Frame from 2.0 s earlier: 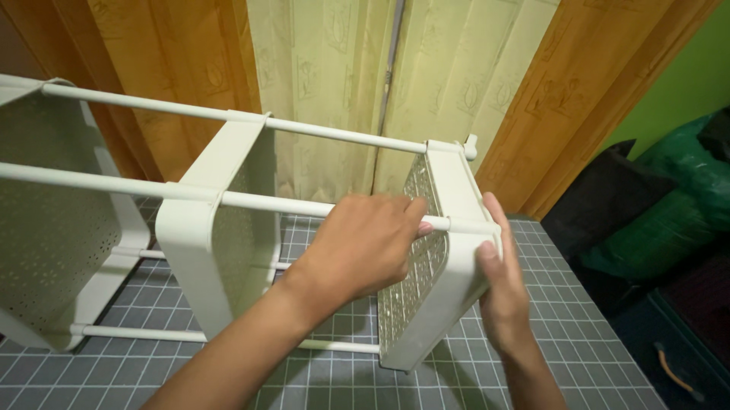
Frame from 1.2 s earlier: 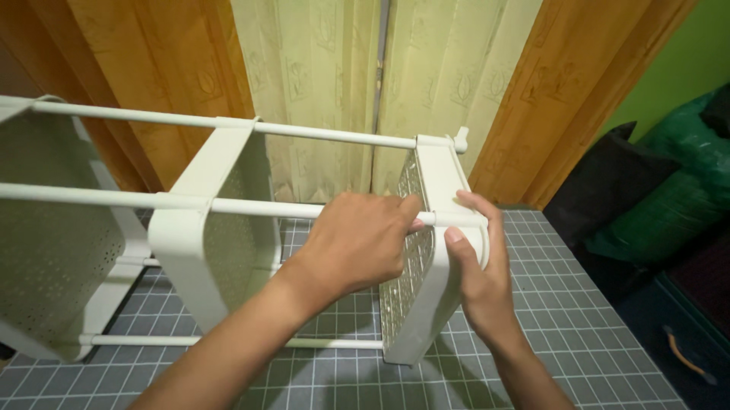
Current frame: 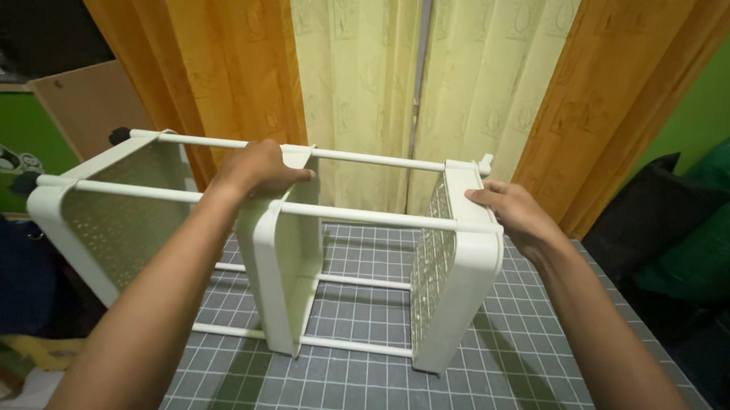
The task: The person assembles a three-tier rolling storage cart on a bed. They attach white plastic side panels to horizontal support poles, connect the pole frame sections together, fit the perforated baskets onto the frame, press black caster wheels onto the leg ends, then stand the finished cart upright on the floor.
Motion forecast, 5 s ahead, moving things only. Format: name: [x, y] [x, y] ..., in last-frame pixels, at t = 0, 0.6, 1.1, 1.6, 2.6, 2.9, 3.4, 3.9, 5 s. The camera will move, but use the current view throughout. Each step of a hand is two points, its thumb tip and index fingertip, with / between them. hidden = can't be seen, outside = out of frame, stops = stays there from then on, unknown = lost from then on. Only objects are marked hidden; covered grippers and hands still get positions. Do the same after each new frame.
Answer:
white three-tier storage cart: [279, 251] [284, 202] [277, 249] [284, 269] [288, 265] stops
black caster wheel: [25, 183] hidden hidden [116, 338] hidden hidden hidden hidden hidden
left hand: [305, 175]/[279, 171] [282, 188]/[258, 168] [277, 276]/[244, 245] [293, 336]/[244, 311] [446, 329]/[421, 318] [446, 327]/[420, 321] [446, 323]/[423, 317] [417, 325]/[394, 324] [422, 325]/[399, 322]
right hand: [469, 193]/[463, 199] [465, 207]/[465, 169] [453, 303]/[460, 267] [451, 350]/[456, 339] [482, 331]/[486, 315] [481, 331]/[485, 312] [477, 332]/[479, 319] [479, 328]/[481, 308] [473, 334]/[479, 310]

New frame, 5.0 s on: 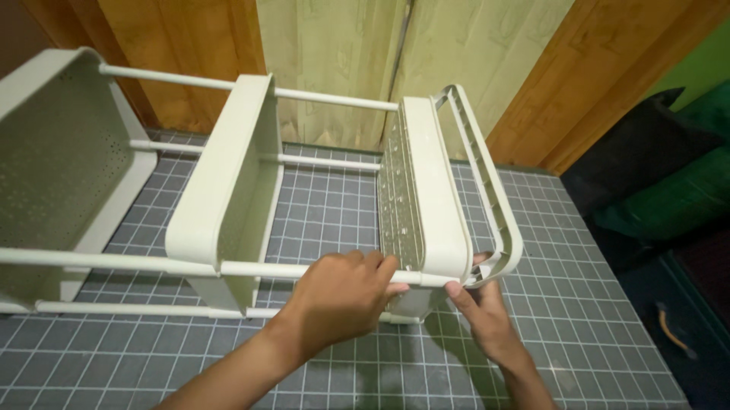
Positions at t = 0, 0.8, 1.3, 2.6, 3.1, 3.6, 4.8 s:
white three-tier storage cart: [234, 203] [235, 203] [237, 207] [250, 219] [263, 185] [282, 77] [291, 146]
black caster wheel: hidden hidden outside hidden hidden [304, 290] [580, 288]
left hand: [404, 287]/[377, 280] [397, 284]/[363, 284] [249, 171]/[208, 142] unknown
right hand: [455, 286]/[463, 257] [453, 286]/[457, 260] [525, 202]/[477, 200] [496, 281]/[486, 231] [584, 223]/[562, 169] unknown

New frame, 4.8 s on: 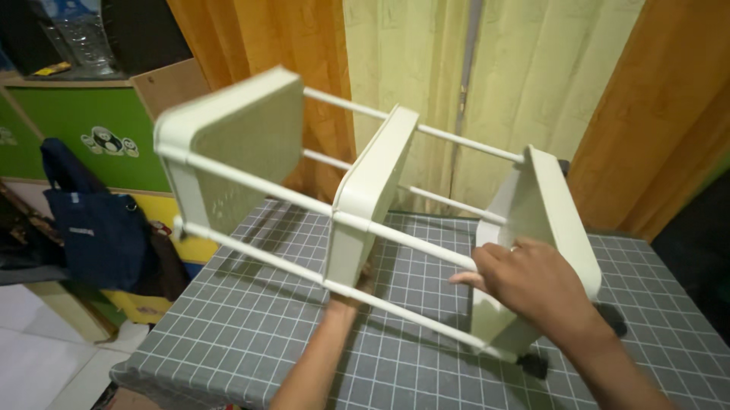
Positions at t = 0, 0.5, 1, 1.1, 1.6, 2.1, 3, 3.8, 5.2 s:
white three-tier storage cart: [371, 205] [359, 222] [349, 216] [355, 216] [372, 224] [393, 220] [408, 216] [406, 218] [396, 250]
black caster wheel: [610, 320] [568, 295] [529, 298] [530, 297] [509, 331] [504, 331] [506, 352] [526, 350] hidden
left hand: [343, 233]/[358, 223] [345, 246]/[357, 229] [344, 257]/[358, 246] [344, 281]/[356, 276] [405, 327]/[392, 309] [477, 318]/[496, 285] [468, 315]/[484, 287] [450, 335]/[465, 311] [485, 339]/[495, 308]
right hand: [456, 283]/[492, 269] [437, 267]/[464, 261] [407, 260]/[429, 257] [402, 264]/[424, 263] [411, 303]/[426, 290] [486, 338]/[491, 318] [484, 345]/[487, 341] [517, 365]/[529, 343] [487, 343]/[497, 326]

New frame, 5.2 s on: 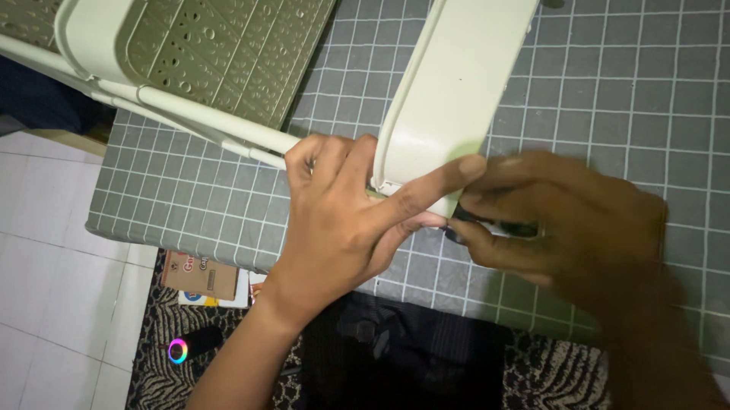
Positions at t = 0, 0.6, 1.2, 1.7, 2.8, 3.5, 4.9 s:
white three-tier storage cart: [217, 57] [218, 40] outside outside outside outside [165, 65]
black caster stem plug: hidden [465, 217] [486, 207] [463, 208] [466, 203] [471, 205] [455, 204]
left hand: [446, 218]/[472, 164] [436, 213]/[467, 168] [416, 210]/[451, 160] [416, 208]/[446, 133] [414, 199]/[457, 130] [418, 200]/[463, 124] [431, 205]/[468, 126]
right hand: [451, 223]/[474, 195] [478, 239]/[494, 211] [491, 232]/[525, 219] [471, 233]/[487, 213] [499, 220]/[503, 172] [516, 237]/[511, 198] [482, 238]/[526, 183]

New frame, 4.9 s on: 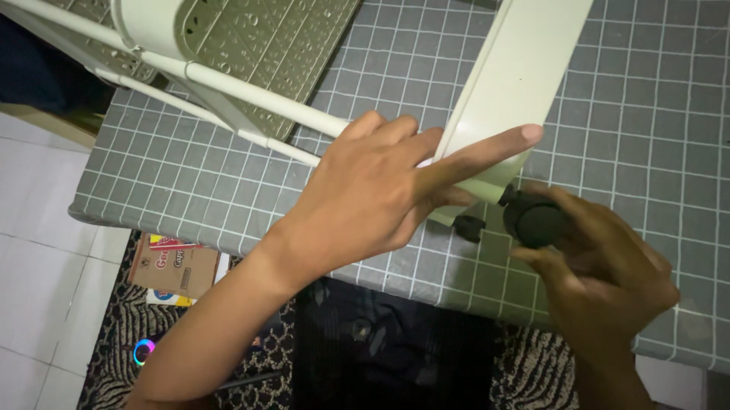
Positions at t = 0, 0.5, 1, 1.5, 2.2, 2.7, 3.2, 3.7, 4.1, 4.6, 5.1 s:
white three-tier storage cart: [251, 46] outside outside outside outside outside outside outside outside outside outside
black caster wheel: [534, 220] [520, 220] [512, 224] [506, 226] [615, 217] [520, 231] [503, 229] [500, 234] [503, 231] [499, 226] [505, 219]
black caster stem plug: [506, 196] [504, 196] [501, 197] [495, 196] [481, 202] [501, 196] hidden hidden hidden hidden hidden
left hand: [475, 198]/[535, 126] [469, 198]/[532, 126] [449, 192]/[520, 130] [450, 194]/[513, 132] [432, 202]/[483, 140] [448, 202]/[503, 119] [447, 195]/[465, 96] [448, 190]/[465, 91] [450, 189]/[466, 92] [453, 192]/[466, 92] [454, 195]/[468, 90]
right hand: [506, 234]/[553, 186] [514, 228]/[536, 200] [500, 256]/[530, 205] [494, 252]/[528, 199] [654, 232]/[613, 194] [513, 251]/[553, 207] [487, 242]/[527, 195] [504, 228]/[511, 204] [506, 231]/[513, 203] [518, 237]/[506, 200] [498, 223]/[513, 185]

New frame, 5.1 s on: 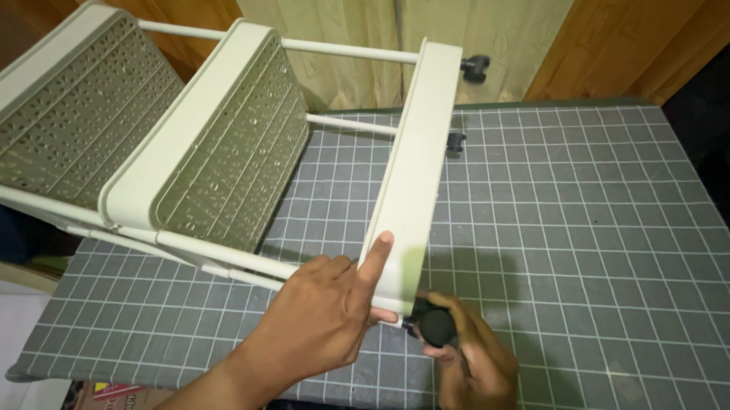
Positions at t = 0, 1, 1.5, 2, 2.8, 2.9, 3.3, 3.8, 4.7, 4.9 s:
white three-tier storage cart: [217, 146] [228, 188] [232, 200] [198, 113] [279, 29] [286, 13] [286, 26] outside outside [174, 18]
black caster wheel: [435, 326] [473, 296] [490, 284] [487, 330] hidden hidden hidden hidden hidden hidden
right hand: [430, 330]/[435, 295] [477, 207]/[477, 167] [414, 157]/[453, 171] [499, 141]/[488, 159] [325, 235]/[354, 211] [322, 234]/[339, 205] unknown

